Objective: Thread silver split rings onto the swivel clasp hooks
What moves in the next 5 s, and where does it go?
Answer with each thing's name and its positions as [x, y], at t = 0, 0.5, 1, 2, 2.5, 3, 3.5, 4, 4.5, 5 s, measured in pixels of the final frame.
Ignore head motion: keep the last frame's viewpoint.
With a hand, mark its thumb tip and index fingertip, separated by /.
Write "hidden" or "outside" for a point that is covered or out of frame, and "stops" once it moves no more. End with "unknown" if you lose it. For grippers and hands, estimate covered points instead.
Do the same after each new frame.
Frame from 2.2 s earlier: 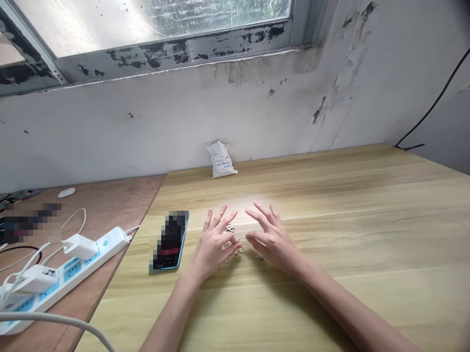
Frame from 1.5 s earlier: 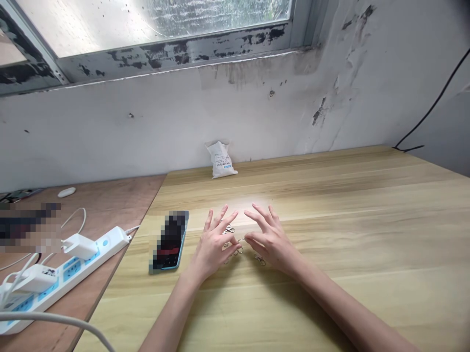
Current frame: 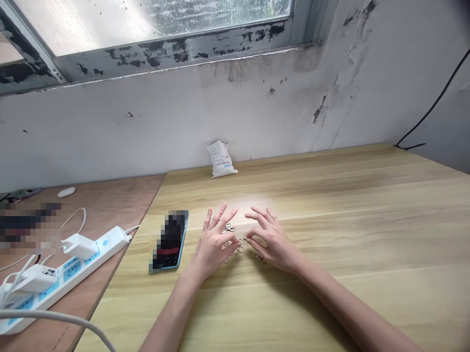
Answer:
left hand: [238, 239]/[234, 246] [239, 239]/[234, 246] [238, 240]/[236, 244] [236, 236]/[238, 241] [239, 239]/[239, 242] [246, 243]/[246, 247] [246, 242]/[247, 243] [244, 236]/[245, 242] [244, 238]/[246, 243] [236, 239]/[239, 243]

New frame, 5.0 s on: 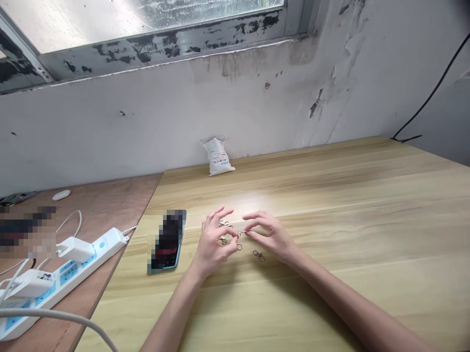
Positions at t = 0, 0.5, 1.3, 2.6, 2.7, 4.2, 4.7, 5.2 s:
left hand: [234, 237]/[237, 241] [230, 234]/[233, 238] [232, 235]/[235, 241] [237, 236]/[241, 240] [238, 238]/[242, 241] [233, 231]/[236, 234] [235, 235]/[236, 240] [218, 225]/[219, 228]
right hand: [248, 231]/[246, 233] [247, 232]/[247, 236] [247, 234]/[246, 237] [244, 243]/[244, 245] [244, 243]/[244, 245] [250, 230]/[249, 233] [249, 233]/[245, 237] [270, 223]/[269, 226]

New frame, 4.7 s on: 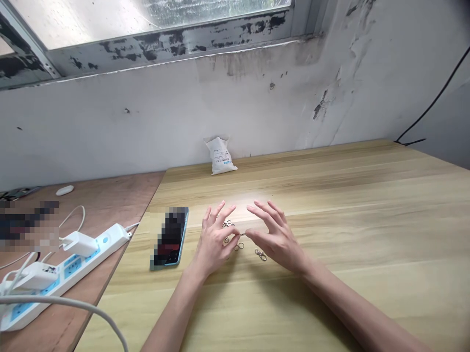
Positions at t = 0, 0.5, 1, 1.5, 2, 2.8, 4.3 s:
silver split ring: [226, 256] [226, 256] [226, 256] [226, 256] [226, 257] [236, 237] hidden
silver swivel clasp hook: hidden [274, 242] [272, 242] [267, 248] [266, 247] [251, 232] [247, 233]
left hand: [237, 233]/[238, 238] [220, 223]/[221, 226] [231, 246]/[227, 245] [230, 247]/[228, 246] [227, 256]/[227, 259] [235, 239]/[236, 242] [234, 244]/[234, 249]
right hand: [252, 232]/[248, 235] [272, 223]/[272, 225] [276, 245]/[275, 247] [273, 247]/[275, 249] [272, 245]/[273, 248] [254, 232]/[250, 237] [252, 234]/[246, 235]

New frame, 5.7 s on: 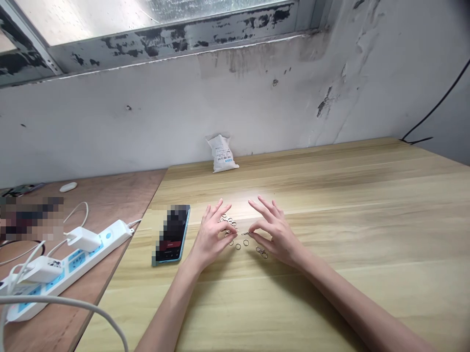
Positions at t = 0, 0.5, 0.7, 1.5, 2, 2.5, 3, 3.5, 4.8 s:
silver split ring: [237, 234] [241, 235] [242, 236] [247, 233] [244, 234] [241, 234] [238, 230] hidden hidden
silver split ring: [231, 242] [231, 242] [231, 242] [231, 242] [231, 242] [231, 242] [231, 242] [231, 242] [234, 232]
left hand: [235, 233]/[235, 235] [239, 236]/[239, 239] [241, 236]/[240, 239] [248, 234]/[246, 235] [246, 236]/[245, 232] [239, 231]/[238, 235] [235, 226]/[235, 231] [221, 223]/[221, 225] [232, 232]/[233, 237]
right hand: [253, 231]/[252, 233] [252, 230]/[252, 232] [252, 231]/[251, 231] [249, 233]/[242, 231] [249, 233]/[241, 232] [251, 233]/[246, 237] [249, 234]/[246, 238] [284, 229]/[281, 231] [283, 241]/[283, 243]

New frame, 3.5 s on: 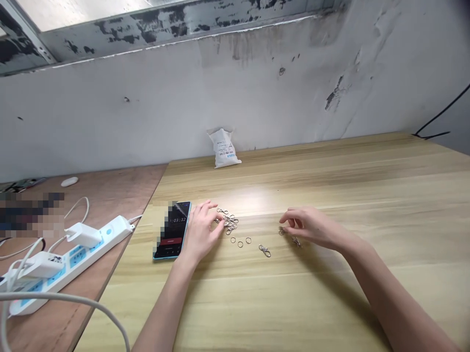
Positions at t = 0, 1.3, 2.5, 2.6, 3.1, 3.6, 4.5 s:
silver split ring: [233, 240] [236, 230] [241, 239] [243, 238] [245, 238] [244, 237] [243, 234]
silver swivel clasp hook: [282, 231] [274, 236] [263, 241] [257, 242] [249, 239] stops
left hand: [222, 221]/[222, 223] [233, 230]/[234, 235] [236, 240]/[239, 244] [238, 239]/[242, 243] [246, 241]/[245, 244] [243, 239]/[244, 243] [242, 232]/[245, 234]
right hand: [288, 227]/[285, 229] [286, 239]/[286, 241] [272, 244]/[271, 245] [267, 247]/[265, 248] [253, 244]/[253, 244] [249, 243]/[242, 240] [247, 242]/[240, 242]

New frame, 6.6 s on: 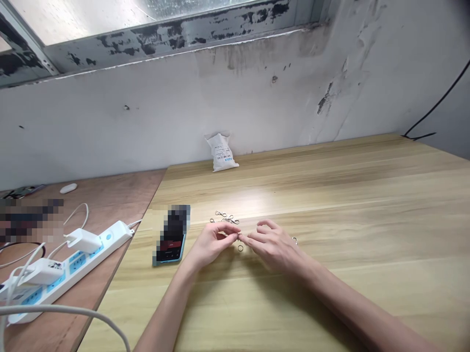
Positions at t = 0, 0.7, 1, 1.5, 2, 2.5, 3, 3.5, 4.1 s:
silver swivel clasp hook: hidden hidden [246, 236] [246, 236] [246, 231] [250, 227] [247, 229] stops
right hand: [253, 241]/[240, 239] [253, 237]/[241, 235] [252, 233]/[251, 238] [249, 235]/[245, 237] [250, 233]/[245, 238] [256, 227]/[255, 231] [254, 228]/[253, 232] [255, 228]/[255, 233] [256, 230]/[256, 234]

